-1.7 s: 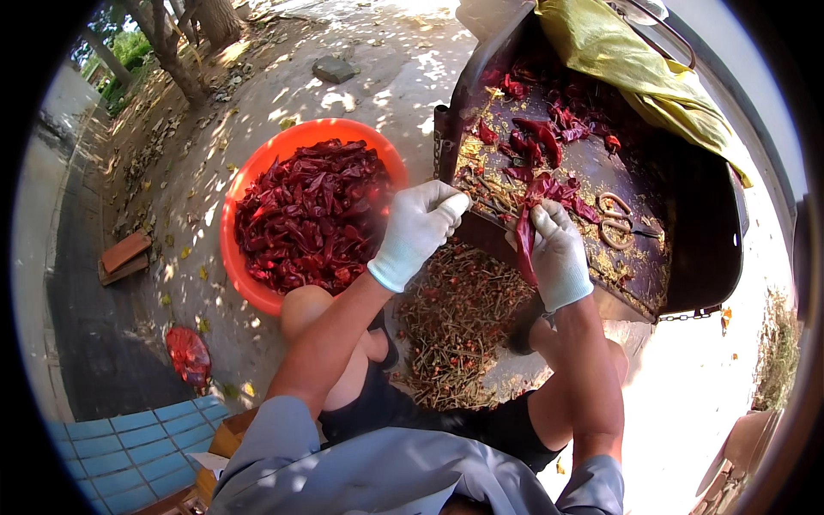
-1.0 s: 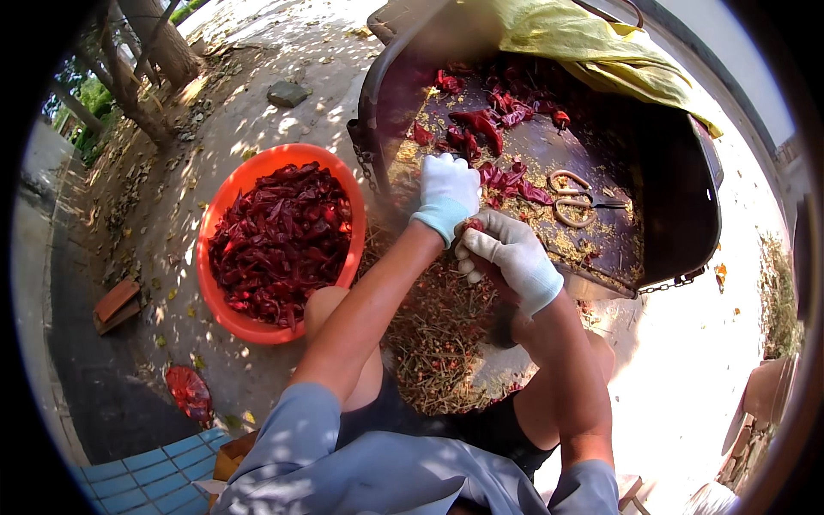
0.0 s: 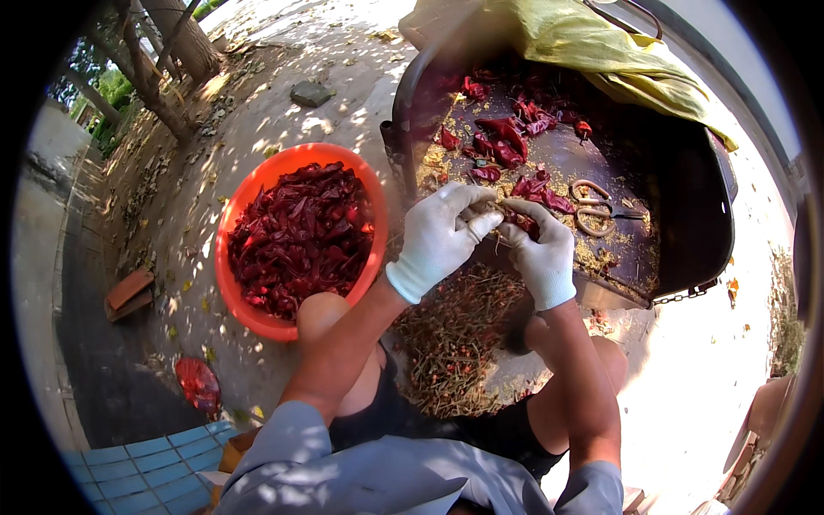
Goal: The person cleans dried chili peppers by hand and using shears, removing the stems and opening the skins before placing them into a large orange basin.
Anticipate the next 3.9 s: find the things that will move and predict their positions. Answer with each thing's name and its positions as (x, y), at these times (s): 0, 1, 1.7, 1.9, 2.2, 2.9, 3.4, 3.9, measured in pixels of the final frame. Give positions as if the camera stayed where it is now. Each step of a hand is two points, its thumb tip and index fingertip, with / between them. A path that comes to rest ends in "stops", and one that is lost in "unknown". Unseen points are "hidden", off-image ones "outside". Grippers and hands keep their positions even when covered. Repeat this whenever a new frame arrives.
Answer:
bunch of dried red chili peppers: (518, 220) (479, 254) (531, 220) (519, 204) (523, 206) (482, 259) (510, 244) (501, 248)
left hand: (495, 217)/(491, 203) (482, 175)/(483, 162) (481, 173)/(475, 166) (487, 202)/(485, 190) (487, 222)/(489, 209) (484, 197)/(485, 216) (499, 182)/(495, 175) (515, 188)/(508, 175)
right hand: (503, 226)/(508, 208) (462, 267)/(466, 257) (504, 213)/(506, 211) (504, 204)/(507, 193) (505, 204)/(506, 196) (464, 262)/(468, 240) (488, 251)/(481, 235) (479, 257)/(474, 245)

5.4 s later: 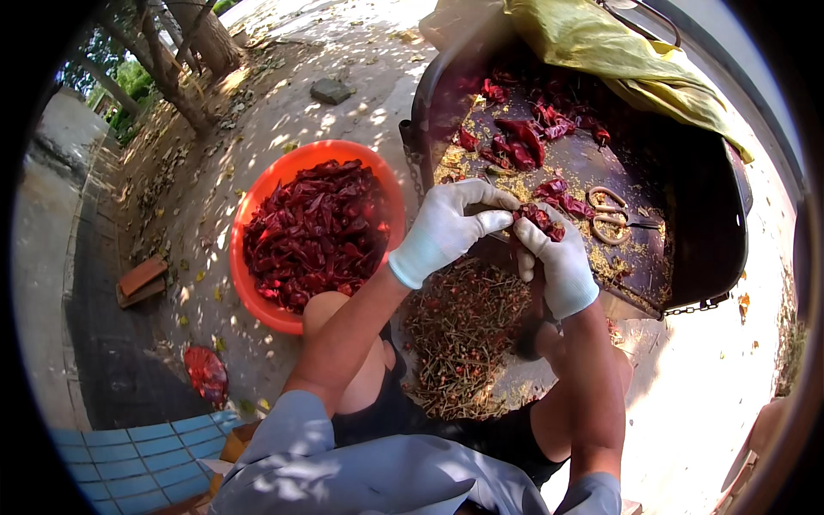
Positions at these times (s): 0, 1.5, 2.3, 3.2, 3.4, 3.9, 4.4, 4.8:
bunch of dried red chili peppers: (539, 221) (531, 228) (536, 224) (519, 262) (522, 261) (574, 215) (536, 215) (524, 236)
wrinkled dried red chili pepper: (550, 189) (550, 189) (550, 189) (550, 189) (553, 186) (536, 172) hidden hidden
left hand: (506, 219)/(511, 204) (500, 213)/(504, 211) (500, 221)/(499, 216) (512, 222)/(515, 212) (547, 193)/(543, 180) (533, 190)/(519, 176) (500, 235)/(501, 217) (497, 220)/(499, 215)
right hand: (518, 222)/(521, 225) (515, 224)/(511, 223) (514, 226)/(516, 220) (496, 276)/(495, 265) (495, 279)/(495, 268) (551, 206)/(553, 200) (512, 212)/(520, 215) (494, 243)/(498, 239)

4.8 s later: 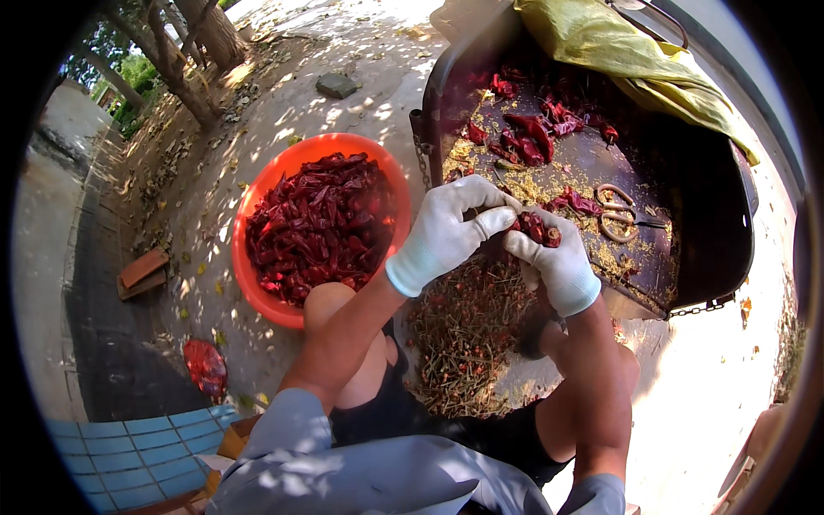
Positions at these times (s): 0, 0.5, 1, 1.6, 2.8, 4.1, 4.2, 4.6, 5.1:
bunch of dried red chili peppers: (534, 229) (515, 241) (507, 266) (555, 233) (528, 207) (552, 236) (553, 239) (525, 263) (582, 222)
long dried red chili pepper: (583, 203) (583, 203) (583, 203) (581, 184) hidden hidden hidden hidden hidden
left hand: (507, 212)/(509, 207) (498, 207)/(505, 216) (510, 196)/(511, 185) (569, 189)/(565, 174) (498, 203)/(504, 169) (551, 236)/(559, 220) (554, 214)/(557, 209) (546, 195)/(536, 182) (548, 183)/(544, 182)
right hand: (504, 236)/(507, 232) (522, 251)/(512, 221) (482, 287)/(484, 267) (529, 243)/(534, 227) (507, 214)/(513, 188) (532, 233)/(538, 222) (528, 238)/(540, 230) (513, 270)/(527, 262) (559, 225)/(564, 223)

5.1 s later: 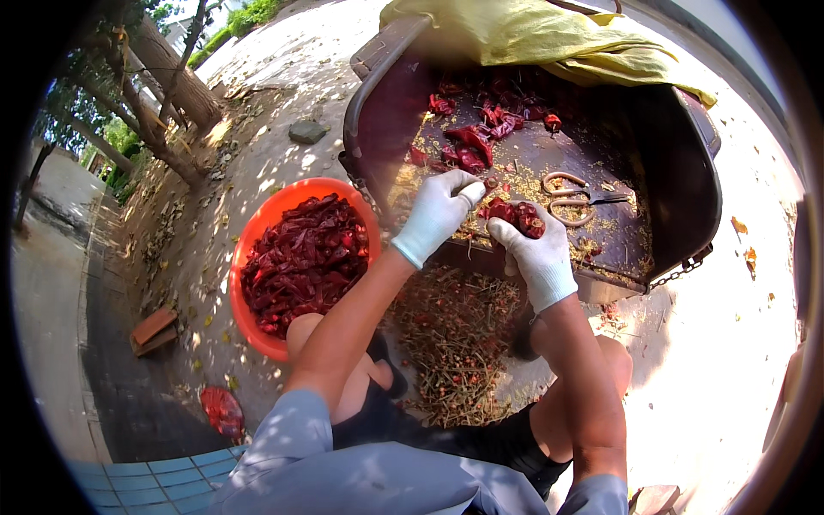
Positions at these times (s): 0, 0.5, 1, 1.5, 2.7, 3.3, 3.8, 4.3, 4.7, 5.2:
bunch of dried red chili peppers: (515, 216) (496, 220) (486, 219) (471, 230) (659, 208) (640, 197) (587, 191) (504, 203) (488, 207) (487, 211)
metal shears with tan loop handles: (581, 200) (581, 200) (581, 200) (581, 200) (581, 198) (572, 209) (437, 202) (477, 235) (470, 232) (472, 245)
left hand: (481, 187)/(480, 187) (459, 222)/(457, 227) (450, 233)/(448, 218) (441, 241)/(440, 232) (573, 223)/(572, 204) (547, 219)/(543, 200) (460, 225)/(458, 168) (465, 252)/(475, 200) (456, 247)/(462, 202) (458, 265)/(457, 248)
right hand: (489, 224)/(499, 221) (466, 228)/(478, 213) (467, 231)/(471, 225) (456, 241)/(460, 244) (644, 190)/(646, 192) (624, 182)/(627, 184) (570, 193)/(580, 185) (490, 214)/(505, 200) (484, 220)/(493, 206) (483, 226)/(487, 210)

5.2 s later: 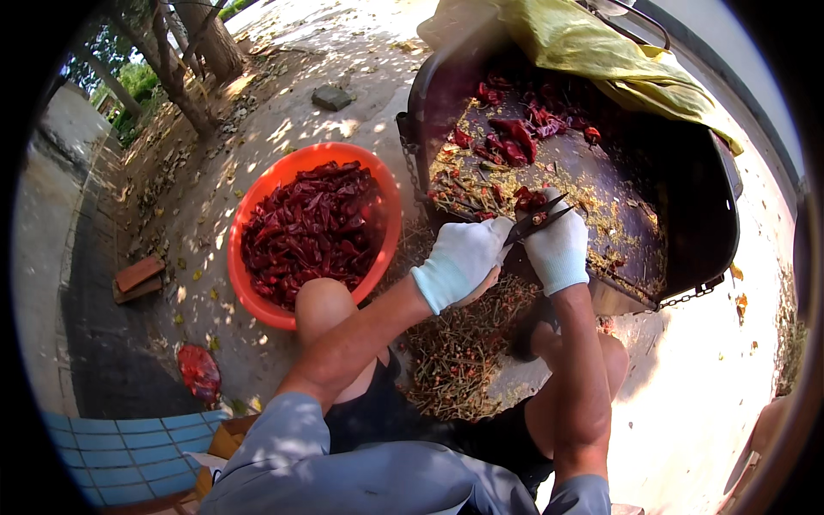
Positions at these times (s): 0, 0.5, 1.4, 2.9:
bunch of dried red chili peppers: (530, 203) (516, 207) (518, 211) (630, 194)
metal shears with tan loop handles: (514, 233) (503, 233) (529, 233) (584, 210)
left hand: (496, 250)/(499, 234) (488, 255)/(488, 230) (493, 261)/(497, 235) (557, 234)/(553, 218)
right hand: (525, 217)/(531, 203) (510, 222)/(521, 213) (517, 227)/(524, 221) (627, 179)/(625, 191)

